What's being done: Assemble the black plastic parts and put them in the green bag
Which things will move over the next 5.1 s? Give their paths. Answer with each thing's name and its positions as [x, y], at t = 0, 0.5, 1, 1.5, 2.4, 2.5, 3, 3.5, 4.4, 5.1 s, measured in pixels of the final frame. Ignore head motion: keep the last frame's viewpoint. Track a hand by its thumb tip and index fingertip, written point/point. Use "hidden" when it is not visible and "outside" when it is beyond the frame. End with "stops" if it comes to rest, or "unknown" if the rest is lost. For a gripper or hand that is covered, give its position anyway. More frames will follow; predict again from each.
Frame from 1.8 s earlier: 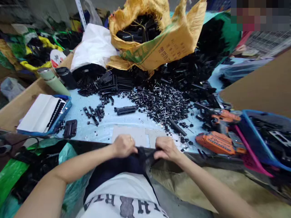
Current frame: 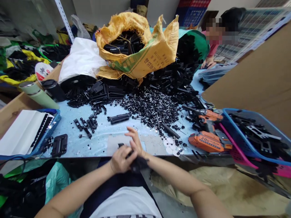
black plastic folding assembly: [136, 162] [122, 121] [118, 124] stops
long black plastic shell: hidden hidden [117, 101] [125, 131] [128, 138] [128, 139] [129, 147] [130, 145] [121, 146] [119, 148]
left hand: [134, 165]/[137, 154] [122, 122]/[121, 113] [74, 104]/[70, 105] [98, 119]/[99, 119] [123, 142]/[124, 133] [122, 142]/[122, 132] [125, 146]/[131, 139] [126, 145]/[132, 139] [136, 155]/[132, 143] [135, 157]/[128, 146]
right hand: [130, 140]/[125, 135] [119, 97]/[118, 98] [116, 97]/[118, 102] [126, 130]/[127, 122] [129, 144]/[126, 132] [129, 145]/[127, 131] [143, 104]/[143, 99] [134, 92]/[133, 93] [139, 154]/[141, 151] [139, 153]/[141, 148]

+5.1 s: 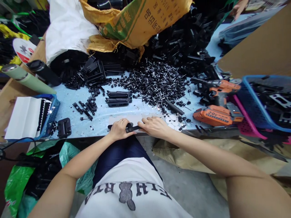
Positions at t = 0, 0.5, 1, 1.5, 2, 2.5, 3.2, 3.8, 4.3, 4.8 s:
long black plastic shell: [120, 127] [131, 123] [129, 123] [129, 123] [130, 124] [140, 139] [123, 115] [119, 110] stops
long black plastic shell: hidden hidden hidden hidden hidden hidden hidden hidden [120, 87] [141, 119]
black plastic hinged arm: [136, 128] [145, 127] [145, 127] [145, 127] [143, 127] hidden hidden hidden hidden hidden
left hand: [135, 134]/[129, 125] [140, 97]/[141, 98] [114, 122]/[116, 120] [115, 122]/[117, 120] [122, 127]/[123, 120] [131, 134]/[128, 136] [129, 119]/[128, 110] [92, 97]/[91, 93] [103, 89]/[101, 90] [120, 123]/[120, 123]
right hand: [140, 130]/[141, 126] [148, 118]/[148, 115] [149, 106]/[147, 107] [141, 120]/[140, 120] [141, 129]/[138, 122] [151, 140]/[152, 138] [128, 86]/[128, 84] [118, 71]/[118, 74] [123, 88]/[124, 89] [142, 124]/[146, 111]

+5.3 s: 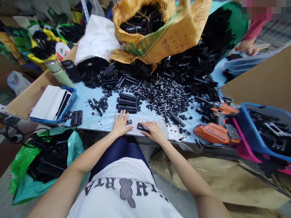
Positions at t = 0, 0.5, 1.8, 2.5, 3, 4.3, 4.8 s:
long black plastic shell: [144, 128] [142, 124] [147, 129] [146, 124] [137, 121] [130, 126] [128, 127]
small black plastic link: [129, 122] [136, 133] [138, 123] hidden hidden hidden hidden
left hand: [132, 127]/[128, 114] [134, 126]/[134, 121] [141, 126]/[140, 123] [142, 122]/[143, 114] [134, 122]/[133, 115] [139, 128]/[141, 125] [141, 134]/[139, 125]
right hand: [143, 132]/[142, 124] [139, 121]/[140, 116] [147, 121]/[144, 116] [145, 125]/[145, 113] [140, 121]/[138, 113] [147, 138]/[148, 134] [145, 132]/[147, 130]

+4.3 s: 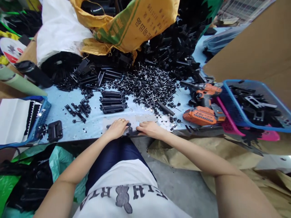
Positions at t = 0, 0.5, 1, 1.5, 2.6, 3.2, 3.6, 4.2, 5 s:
long black plastic shell: [118, 127] [117, 128] [117, 127] [128, 123] [124, 123] [125, 123] [129, 124] [132, 124] [134, 148]
left hand: [128, 127]/[130, 123] [130, 133]/[127, 124] [131, 131]/[129, 123] [131, 102]/[133, 102] [112, 125]/[116, 119] [112, 125]/[116, 121] [135, 132]/[130, 121] [132, 128]/[128, 121] [125, 160]/[131, 135]
right hand: [138, 136]/[139, 131] [135, 131]/[137, 127] [136, 129]/[138, 125] [146, 105]/[146, 104] [134, 122]/[132, 121] [136, 130]/[133, 120] [136, 129]/[133, 120] [138, 128]/[140, 119] [129, 126]/[121, 119]

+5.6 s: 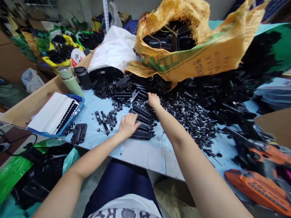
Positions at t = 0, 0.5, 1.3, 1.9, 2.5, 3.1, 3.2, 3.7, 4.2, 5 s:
long black plastic shell: hidden [147, 98] [152, 148] [163, 162] [157, 153] [148, 154] stops
small black plastic link: hidden hidden [148, 142] [157, 150] [152, 146] hidden hidden hidden hidden hidden
orange cordless drill: [268, 173] [268, 173] [268, 173] [268, 173] [268, 173] [268, 173] [268, 173] [272, 174] [263, 169] [269, 173]
left hand: [138, 122]/[136, 114] [122, 102]/[124, 101] [145, 147]/[145, 138] [155, 154]/[157, 145] [151, 150]/[153, 143] [145, 153]/[149, 149] stops
right hand: [149, 99]/[148, 95] [148, 102]/[150, 97] [151, 154]/[148, 144] [165, 154]/[158, 142] [154, 160]/[154, 144] [231, 142]/[237, 143] [229, 144]/[234, 144] [251, 144]/[261, 144] [251, 162]/outside [265, 159]/[284, 144]

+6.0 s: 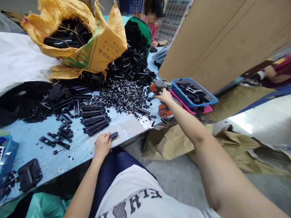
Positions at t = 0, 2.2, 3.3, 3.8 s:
long black plastic shell: [111, 136] [111, 137] [106, 141] [104, 142]
black plastic hinged arm: hidden [166, 70] [123, 138] [120, 139]
black plastic hinged arm: hidden [170, 72] [114, 116] [114, 116]
left hand: [110, 138]/[110, 133] [110, 138]/[111, 133] [119, 139]/[115, 134] [121, 144]/[114, 134]
right hand: [155, 97]/[161, 91] [165, 72]/[166, 71] [123, 141]/[125, 137] [121, 140]/[123, 137]

